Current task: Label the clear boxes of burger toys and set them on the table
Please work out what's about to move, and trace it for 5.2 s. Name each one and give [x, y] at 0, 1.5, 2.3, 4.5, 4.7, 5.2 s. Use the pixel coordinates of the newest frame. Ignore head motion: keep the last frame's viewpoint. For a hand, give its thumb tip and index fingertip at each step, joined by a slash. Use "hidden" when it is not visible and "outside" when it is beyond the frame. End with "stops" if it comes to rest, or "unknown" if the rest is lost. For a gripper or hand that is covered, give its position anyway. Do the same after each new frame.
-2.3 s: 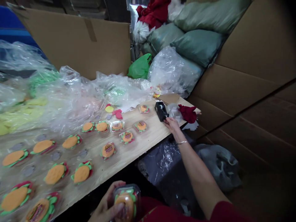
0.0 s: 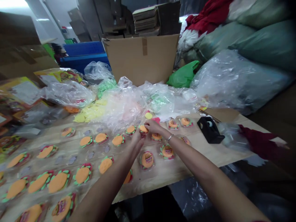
clear box with burger toy: [144, 129] outside outside outside outside outside
left hand: [140, 123]/[142, 122] outside outside outside outside outside
right hand: [146, 126]/[146, 127] outside outside outside outside outside

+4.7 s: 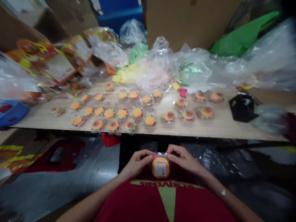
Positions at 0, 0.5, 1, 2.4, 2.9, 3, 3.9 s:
clear box with burger toy: [160, 166] [153, 164] [157, 159] [162, 169] [164, 171] [164, 171] [163, 154]
left hand: [154, 154]/[156, 155] [154, 152]/[155, 153] [154, 150]/[155, 150] [159, 156]/[158, 161] [160, 161]/[159, 164] [160, 159]/[159, 163] [160, 164]/[162, 147]
right hand: [165, 153]/[166, 157] [157, 152]/[157, 153] [163, 151]/[164, 155] [162, 157]/[160, 160] [163, 161]/[162, 162] [163, 161]/[162, 162] [169, 152]/[166, 148]

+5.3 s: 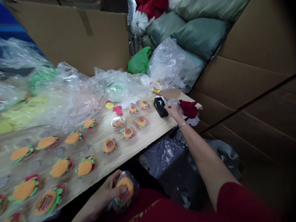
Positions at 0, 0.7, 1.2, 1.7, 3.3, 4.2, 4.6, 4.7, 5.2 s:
clear box with burger toy: [124, 190] [124, 160] [121, 163] [116, 162] [105, 155] [106, 131] stops
clear box with burger toy: [89, 123] [89, 123] [89, 123] [89, 123] [89, 123] [89, 123] [89, 123] [90, 120] [102, 171]
left hand: [126, 187]/[127, 181] [123, 154]/[120, 153] [119, 159]/[117, 154] [109, 151]/[113, 149] [89, 152]/[94, 156] [80, 119]/[81, 117] [75, 121]/[74, 117] [71, 120]/[70, 118] [85, 168]/[94, 162]
right hand: [165, 106]/[168, 108] [148, 130]/[151, 133] [132, 155]/[137, 158] [129, 167]/[134, 169] [116, 159]/[118, 163] [100, 116]/[103, 116] [88, 111]/[90, 112] [91, 109]/[93, 110] [105, 148]/[108, 152]

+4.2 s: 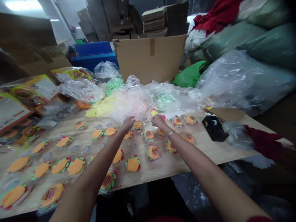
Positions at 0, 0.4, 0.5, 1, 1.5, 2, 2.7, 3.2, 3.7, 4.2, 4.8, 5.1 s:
clear box with burger toy: [137, 125] [137, 125] [140, 122] [151, 174] outside outside outside outside outside outside outside [159, 221]
left hand: [136, 119]/[136, 118] [133, 120]/[132, 117] [132, 119]/[131, 117] [146, 167]/[150, 164] outside outside outside outside/[155, 221] outside/[155, 218] outside outside outside/[153, 220]
right hand: [150, 120]/[152, 121] [142, 114]/[142, 114] [145, 113]/[145, 114] [160, 155]/[162, 159] outside/[155, 202] outside outside outside [165, 219]/outside outside outside [164, 217]/outside

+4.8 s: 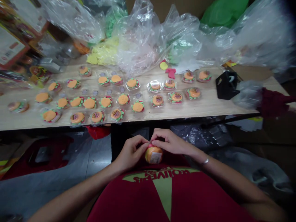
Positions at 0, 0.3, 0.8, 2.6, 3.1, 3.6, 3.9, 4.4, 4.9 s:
clear box with burger toy: [154, 154] [154, 139] [157, 153] [163, 144] [158, 149] [153, 131] [153, 130] [165, 143] [168, 139]
left hand: [149, 144]/[150, 148] [149, 133]/[150, 133] [151, 144]/[155, 144] [153, 142]/[154, 144] [153, 141]/[153, 140] [150, 123]/[148, 127] [150, 121]/[148, 126] [170, 144]/[172, 138] [170, 138]/[169, 130]
right hand: [153, 143]/[152, 145] [158, 132]/[159, 135] [164, 142]/[163, 143] unknown

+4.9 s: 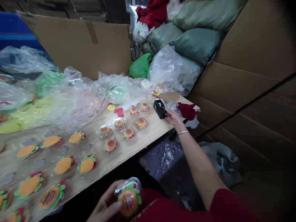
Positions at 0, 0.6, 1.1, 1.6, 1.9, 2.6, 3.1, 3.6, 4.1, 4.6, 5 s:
clear box with burger toy: [129, 197] [115, 167] [112, 167] [98, 153] [108, 115] stops
clear box with burger toy: [87, 165] [87, 165] [87, 165] [87, 165] [87, 165] [87, 165] [90, 170] [89, 215] outside outside outside
left hand: [123, 200]/[126, 183] [111, 161]/[110, 159] [104, 162]/[103, 158] [87, 152]/[91, 149] [41, 186]/[52, 195] [64, 216]/[68, 209] [73, 178]/[78, 181] [73, 219]/[78, 202] outside outside outside/[94, 219]
right hand: [166, 111]/[166, 111] [140, 148]/[141, 151] [120, 171]/[125, 168] [104, 151]/[107, 154] [105, 110]/[106, 112] [101, 166]/[98, 166] [99, 169]/[98, 160] [104, 211]/[93, 211] outside outside [108, 208]/[105, 212]

